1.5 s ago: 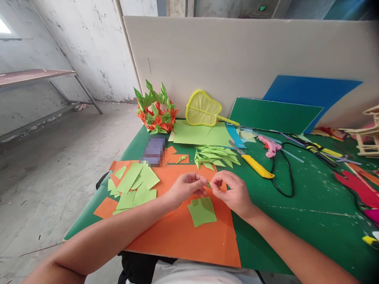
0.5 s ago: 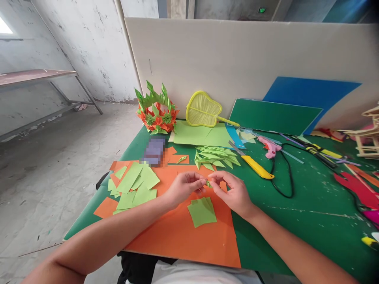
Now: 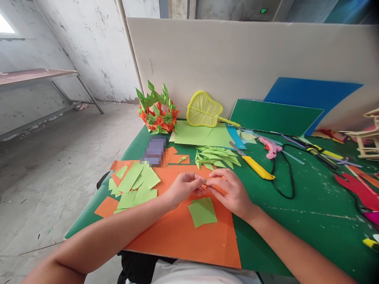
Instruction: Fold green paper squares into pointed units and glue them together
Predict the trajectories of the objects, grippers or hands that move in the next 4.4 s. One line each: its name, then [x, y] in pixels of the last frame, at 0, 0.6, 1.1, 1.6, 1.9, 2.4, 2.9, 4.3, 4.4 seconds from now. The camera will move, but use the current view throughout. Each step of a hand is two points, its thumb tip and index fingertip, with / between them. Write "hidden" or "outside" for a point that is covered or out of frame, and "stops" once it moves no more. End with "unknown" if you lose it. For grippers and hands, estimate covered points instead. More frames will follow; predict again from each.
folded green paper unit: [205, 185] [206, 183] [210, 182] [213, 182] [214, 181] [215, 181] [213, 179] [181, 158] [181, 158]
left hand: [208, 178]/[204, 185] [209, 186]/[201, 188] [210, 188]/[205, 190] [209, 187]/[205, 190] [208, 189]/[206, 189] [210, 186]/[206, 188] [212, 185]/[204, 187] [179, 160]/[180, 157] [177, 159]/[178, 157]
right hand: [211, 186]/[207, 186] [212, 187]/[208, 189] [213, 185]/[213, 186] [211, 185]/[217, 173] [213, 184]/[220, 172] [213, 183]/[223, 172] [212, 185]/[217, 171] [205, 215]/[197, 198] [204, 212]/[197, 201]

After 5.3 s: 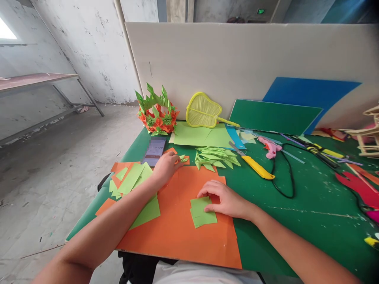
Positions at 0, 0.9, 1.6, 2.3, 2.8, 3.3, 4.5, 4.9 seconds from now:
small green paper square: [203, 211] [203, 210] [203, 182] [204, 184] [205, 186] [205, 187] [197, 184] [197, 184]
left hand: [182, 162]/[181, 163] [178, 159]/[180, 162] [205, 179]/[202, 177] [209, 182]/[208, 184] [207, 186]/[207, 186] [208, 186]/[206, 185] [196, 182]/[198, 184] [195, 182]/[197, 185]
right hand: [205, 209]/[199, 199] [206, 201]/[199, 197] [210, 184]/[207, 176] [210, 182]/[212, 183] [210, 180]/[208, 175] [211, 179]/[210, 183] [205, 191]/[195, 187] [205, 191]/[195, 187]

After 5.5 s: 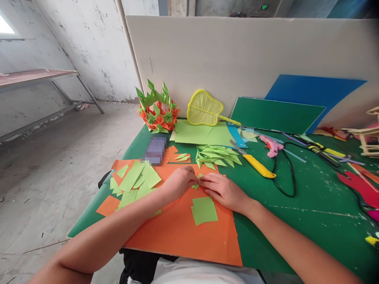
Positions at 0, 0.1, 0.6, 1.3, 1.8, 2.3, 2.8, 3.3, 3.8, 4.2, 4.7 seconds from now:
left hand: [195, 181]/[198, 185] [194, 181]/[198, 184] [194, 181]/[197, 185] [202, 194]/[200, 174] [204, 196]/[206, 176] [203, 184]/[198, 186] [199, 186]/[197, 188] [200, 186]/[198, 190] [198, 188]/[196, 190] [197, 187]/[196, 191] [197, 188]/[200, 184]
right hand: [206, 189]/[197, 186] [206, 190]/[197, 185] [204, 194]/[197, 192] [210, 181]/[202, 170] [208, 184]/[199, 184] [210, 182]/[207, 186] [206, 191]/[205, 192] [204, 187]/[207, 191] [206, 187]/[209, 189] [206, 186]/[209, 189] [205, 189]/[201, 191]

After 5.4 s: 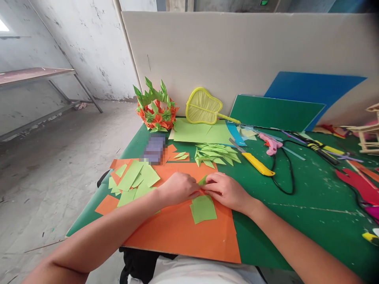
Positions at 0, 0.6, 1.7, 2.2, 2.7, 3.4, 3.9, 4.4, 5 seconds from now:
small green paper square: [203, 182] [203, 185] [208, 187] stops
left hand: [199, 192]/[194, 192] [199, 188]/[193, 191] [198, 190]/[201, 191] [198, 191]/[205, 190] [198, 190]/[203, 191] [194, 191]/[201, 190] [193, 191]/[200, 190] [195, 193]/[201, 192] [194, 191]/[204, 193]
right hand: [206, 189]/[200, 191] [208, 181]/[198, 177] [209, 180]/[204, 179] [208, 179]/[205, 180] [210, 180]/[205, 184] [211, 182]/[206, 186] [216, 179]/[208, 184] [207, 181]/[207, 183] [208, 180]/[209, 184]

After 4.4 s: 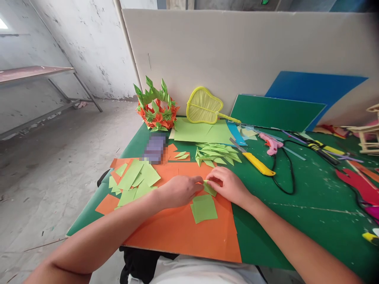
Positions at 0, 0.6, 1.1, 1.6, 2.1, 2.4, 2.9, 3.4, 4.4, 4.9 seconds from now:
right hand: [207, 180]/[207, 182] [208, 179]/[210, 183] [209, 181]/[207, 184] [208, 183]/[209, 189] [209, 185]/[210, 188] [209, 185]/[210, 188] [210, 185]/[210, 188] [208, 181]/[210, 185] [208, 185]/[210, 189] [207, 185]/[210, 190]

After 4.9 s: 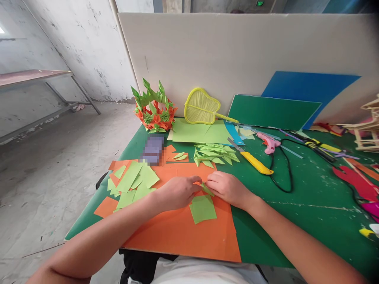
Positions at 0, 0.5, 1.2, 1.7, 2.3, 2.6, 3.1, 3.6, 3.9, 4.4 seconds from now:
left hand: [192, 193]/[199, 193] [192, 191]/[201, 188] [193, 187]/[201, 188] [196, 188]/[202, 190] [202, 186]/[200, 188] [202, 184]/[199, 188] [200, 185]/[199, 187] [199, 184]/[202, 187] [194, 184]/[203, 188] [196, 188]/[204, 191]

